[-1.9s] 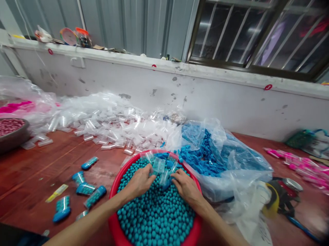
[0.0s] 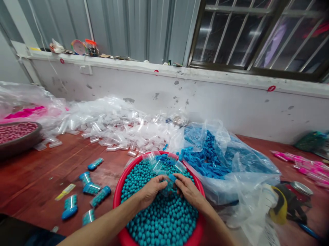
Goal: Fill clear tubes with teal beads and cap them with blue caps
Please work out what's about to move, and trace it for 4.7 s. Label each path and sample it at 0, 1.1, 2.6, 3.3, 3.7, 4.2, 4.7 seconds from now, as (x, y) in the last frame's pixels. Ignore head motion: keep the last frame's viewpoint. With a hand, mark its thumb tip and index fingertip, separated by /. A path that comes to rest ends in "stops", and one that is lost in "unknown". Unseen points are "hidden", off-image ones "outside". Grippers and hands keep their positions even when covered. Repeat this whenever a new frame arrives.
clear plastic tube: (166, 187) (161, 189) (163, 200) (108, 184) (83, 201) stops
blue cap: (172, 179) (167, 181) (163, 187) (115, 179) (91, 195) stops
clear plastic tube: hidden hidden hidden (165, 184) (165, 184) (162, 199) (163, 195)
left hand: (171, 183)/(171, 183) (166, 186)/(167, 184) (165, 191)/(167, 182) (115, 176)/(117, 167) (151, 191)/(161, 176) (157, 201)/(160, 200) (176, 196)/(171, 191)
right hand: (176, 180)/(169, 177) (172, 183)/(166, 178) (156, 209)/(161, 180) (175, 184)/(173, 178) (167, 189)/(164, 177) (170, 177)/(163, 173) (170, 168)/(167, 170)

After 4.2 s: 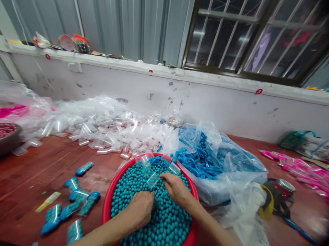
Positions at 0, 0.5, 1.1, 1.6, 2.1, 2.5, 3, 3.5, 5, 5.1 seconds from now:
clear plastic tube: (155, 203) (156, 199) (156, 194) (153, 194) (151, 194) (152, 194) (154, 197) (153, 200) (90, 194) (90, 194)
blue cap: hidden hidden (167, 175) (158, 182) (155, 186) (157, 186) (159, 189) (155, 188) (93, 186) (93, 186)
left hand: (150, 205)/(153, 204) (169, 198)/(165, 194) (163, 190)/(161, 189) (158, 184)/(157, 187) (156, 189)/(154, 181) (156, 189)/(153, 177) (160, 195)/(159, 186) (158, 193)/(157, 180) (151, 190)/(151, 188) (150, 191)/(150, 190)
right hand: (163, 180)/(156, 176) (164, 170)/(160, 172) (167, 179)/(162, 169) (162, 182)/(157, 181) (158, 189)/(155, 196) (161, 188)/(158, 199) (163, 191)/(161, 189) (148, 227)/(154, 180) (162, 172)/(160, 173) (162, 175)/(161, 176)

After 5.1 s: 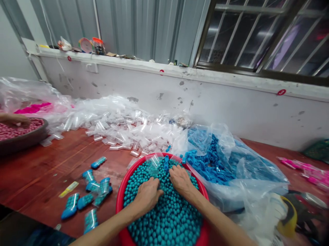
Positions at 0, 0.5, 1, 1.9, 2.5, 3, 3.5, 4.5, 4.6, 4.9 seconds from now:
clear plastic tube: hidden hidden (171, 196) (165, 192) (164, 192) (166, 194) (165, 196) (162, 198) (161, 198) (163, 201)
blue cap: hidden (172, 175) (180, 182) (170, 185) (168, 186) (171, 183) (167, 189) (164, 191) stops
right hand: (172, 176)/(171, 176) (175, 179)/(173, 177) (187, 188)/(182, 186) (175, 186)/(168, 186) (173, 188)/(166, 188) (175, 186)/(169, 183) (173, 193)/(166, 193) (171, 188)/(170, 178) (170, 190)/(167, 179) (158, 217)/(161, 184)

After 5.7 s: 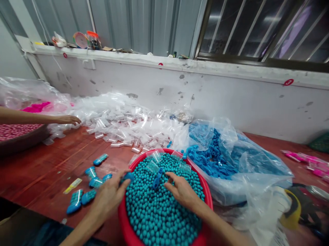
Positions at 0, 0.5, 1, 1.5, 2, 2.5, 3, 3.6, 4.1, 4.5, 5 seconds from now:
clear plastic tube: (123, 182) (110, 200) stops
blue cap: (129, 177) (115, 193) stops
clear plastic tube: (153, 167) (151, 168) (153, 170) (155, 174) (158, 178) (161, 183) (158, 184) (159, 186) (160, 193) (163, 192) (163, 198)
blue cap: (157, 181) (165, 177) (172, 174) (171, 174) (169, 175) (167, 176) (168, 180) (162, 178) (163, 185) (162, 180) (162, 183)
left hand: (129, 179)/(131, 172) (148, 167)/(145, 165) (153, 172)/(155, 170) (159, 194)/(162, 189) (170, 179)/(169, 182) (167, 180)/(166, 181) (161, 178)/(159, 182) (165, 180)/(163, 174) (164, 185)/(163, 180) (165, 185)/(165, 175) (165, 186)/(166, 184)
right hand: (164, 186)/(163, 175) (159, 184)/(159, 186) (175, 175)/(175, 178) (178, 178)/(174, 180) (174, 178)/(173, 180) (171, 175)/(165, 175) (172, 181)/(166, 176) (166, 180)/(166, 189) (170, 182)/(166, 170) (156, 208)/(160, 175) (152, 211)/(158, 182)

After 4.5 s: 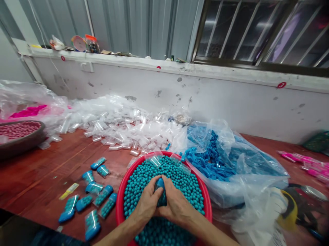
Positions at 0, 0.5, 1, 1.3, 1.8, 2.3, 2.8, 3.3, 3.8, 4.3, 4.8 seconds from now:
clear plastic tube: (161, 195) (161, 201) (109, 196) (69, 193) stops
blue cap: (160, 183) (160, 187) (114, 186) (78, 186) stops
clear plastic tube: hidden (155, 162) (155, 161) (152, 171) (158, 182) (158, 187) (159, 189) (160, 192) (161, 187) (163, 185) (157, 189)
blue cap: hidden hidden hidden hidden hidden hidden hidden hidden hidden (174, 176) (168, 183)
clear plastic tube: hidden hidden hidden hidden (176, 157) (184, 186) (177, 190) (170, 195) stops
left hand: (163, 189)/(164, 178) (163, 189)/(165, 188) (118, 175)/(119, 170) (154, 171)/(151, 169) (157, 185)/(158, 181) (157, 191)/(159, 187) (172, 189)/(173, 190) (165, 185)/(164, 182) (162, 188)/(162, 188) (168, 178)/(167, 181) (163, 183)/(162, 186)
right hand: (155, 213)/(159, 178) (151, 216)/(157, 185) (158, 168)/(158, 159) (155, 176)/(156, 171) (177, 158)/(178, 155) (182, 171)/(177, 166) (180, 186)/(176, 182) (177, 173)/(176, 175) (181, 179)/(177, 181) (178, 177)/(172, 172) (172, 184)/(166, 184)

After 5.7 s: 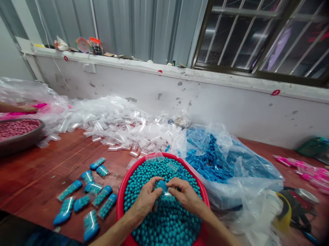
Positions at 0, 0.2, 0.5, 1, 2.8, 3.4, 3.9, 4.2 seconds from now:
clear plastic tube: (159, 193) (163, 194) (160, 193) (163, 202) (119, 167) stops
blue cap: (162, 185) (165, 188) (163, 185) (162, 188) (115, 172) stops
right hand: (169, 190)/(165, 191) (172, 184)/(169, 174) (165, 190)/(161, 181) (156, 214)/(159, 183) (178, 197)/(175, 195) (186, 182)/(180, 179) (184, 181)/(180, 181) (183, 182)/(183, 184)

